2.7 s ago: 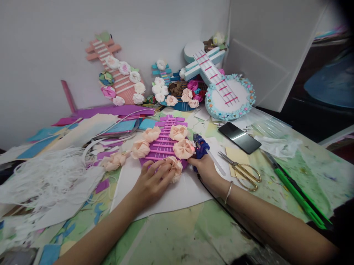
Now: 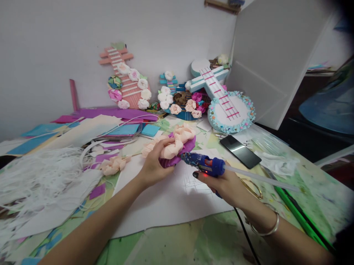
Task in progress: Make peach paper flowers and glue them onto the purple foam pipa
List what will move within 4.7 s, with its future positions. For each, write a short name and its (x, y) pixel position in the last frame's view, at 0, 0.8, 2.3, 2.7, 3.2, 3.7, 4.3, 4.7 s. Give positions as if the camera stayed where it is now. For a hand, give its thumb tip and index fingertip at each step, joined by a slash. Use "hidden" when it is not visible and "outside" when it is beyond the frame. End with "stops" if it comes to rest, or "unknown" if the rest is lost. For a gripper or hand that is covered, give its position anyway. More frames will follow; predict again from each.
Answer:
blue hot glue gun: (206, 164) (207, 161) (207, 162) (210, 164) (209, 160) (208, 157) (213, 157) (214, 160)
left hand: (175, 161)/(176, 142) (175, 162)/(177, 143) (176, 162)/(173, 148) (177, 162)/(174, 149) (176, 163)/(172, 151) (175, 163)/(172, 152) (175, 164)/(173, 151) (175, 164)/(174, 154)
right hand: (194, 174)/(208, 181) (197, 170)/(202, 173) (195, 170)/(198, 175) (198, 171)/(204, 177) (198, 167)/(200, 171) (198, 164)/(201, 168) (202, 164)/(210, 173) (203, 167)/(211, 176)

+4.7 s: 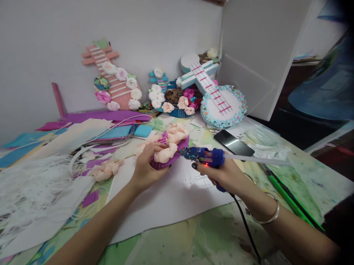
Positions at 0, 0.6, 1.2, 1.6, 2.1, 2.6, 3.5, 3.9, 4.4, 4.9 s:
blue hot glue gun: (205, 156) (203, 161) (194, 164) (194, 164) (196, 166) (204, 163) (211, 162) (210, 164) (207, 165) (211, 168)
left hand: (168, 163)/(166, 154) (169, 163)/(167, 151) (170, 162)/(166, 153) (170, 163)/(165, 155) (170, 164)/(167, 155) (175, 157)/(173, 150) (186, 152)/(191, 140) (186, 153)/(193, 141) stops
right hand: (194, 164)/(204, 173) (192, 171)/(199, 177) (185, 173)/(193, 179) (186, 172)/(192, 176) (188, 175)/(196, 179) (194, 169)/(205, 176) (203, 167)/(214, 173) (202, 169)/(212, 175) (202, 170)/(210, 174) (205, 172)/(218, 179)

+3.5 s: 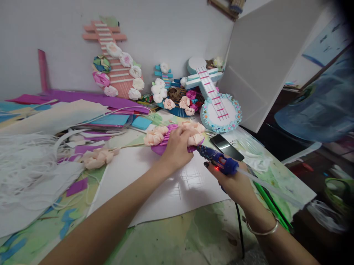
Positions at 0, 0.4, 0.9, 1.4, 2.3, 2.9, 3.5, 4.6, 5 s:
purple foam pipa with peach flowers: (174, 138) (175, 138) (175, 138) (175, 139) (175, 139) (174, 139) (173, 138) (164, 136) (163, 137)
blue hot glue gun: (219, 160) (218, 162) (214, 162) (219, 165) (220, 167) (226, 167) (213, 156) stops
left hand: (189, 149)/(196, 138) (189, 150)/(197, 139) (189, 150)/(198, 139) (190, 151)/(197, 141) (190, 151)/(197, 141) (186, 152)/(191, 142) (174, 154)/(177, 144) (163, 167)/(170, 167) (167, 172)/(170, 175)
right hand: (206, 164)/(216, 171) (205, 167)/(213, 173) (205, 167)/(211, 171) (209, 169)/(219, 176) (209, 171)/(219, 178) (216, 172)/(222, 172) (204, 152)/(202, 149) (184, 158)/(184, 147) (182, 160)/(183, 148)

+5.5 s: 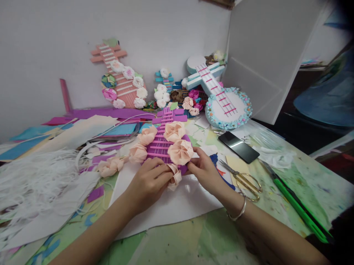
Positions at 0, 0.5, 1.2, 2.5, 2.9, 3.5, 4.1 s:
purple foam pipa with peach flowers: (163, 144) (163, 143) (168, 138) (176, 128) (172, 126) (160, 125) (177, 123)
left hand: (172, 176)/(173, 181) (171, 174)/(174, 178) (160, 169)/(170, 167) unknown
right hand: (185, 164)/(185, 153) (185, 164)/(185, 153) (191, 157)/(191, 144) (201, 146)/(200, 137) (201, 149)/(198, 141) (210, 146)/(213, 139) (189, 168)/(186, 167)

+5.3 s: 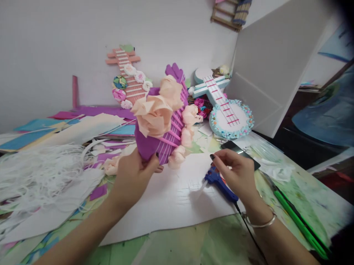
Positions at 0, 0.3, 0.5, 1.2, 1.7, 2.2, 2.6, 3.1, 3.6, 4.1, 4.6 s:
purple foam pipa with peach flowers: (165, 124) (162, 125) (171, 131) (197, 143) (203, 149) (205, 149) (204, 149) (203, 147) (201, 147) (204, 149) (197, 145)
blue hot glue gun: (217, 181) (215, 175) (217, 176) (239, 194) (226, 199) (221, 200) (219, 200) (220, 197) (216, 197) (216, 196) (225, 195)
left hand: (158, 155)/(158, 161) (155, 154)/(154, 160) (159, 161)/(156, 166) (173, 180)/(177, 176) (178, 187)/(185, 175) (178, 189)/(185, 175) (179, 190)/(185, 178) (179, 186)/(185, 169) (178, 184)/(183, 174) (179, 186)/(185, 173) (176, 182)/(175, 185)
right hand: (214, 157)/(213, 161) (216, 187)/(221, 179) (221, 185)/(223, 182) (243, 211)/(241, 208) (229, 214)/(234, 211) (227, 213)/(230, 211) (224, 212)/(228, 209) (224, 211)/(228, 207) (221, 209)/(225, 205) (221, 207)/(221, 201) (226, 208)/(232, 206)

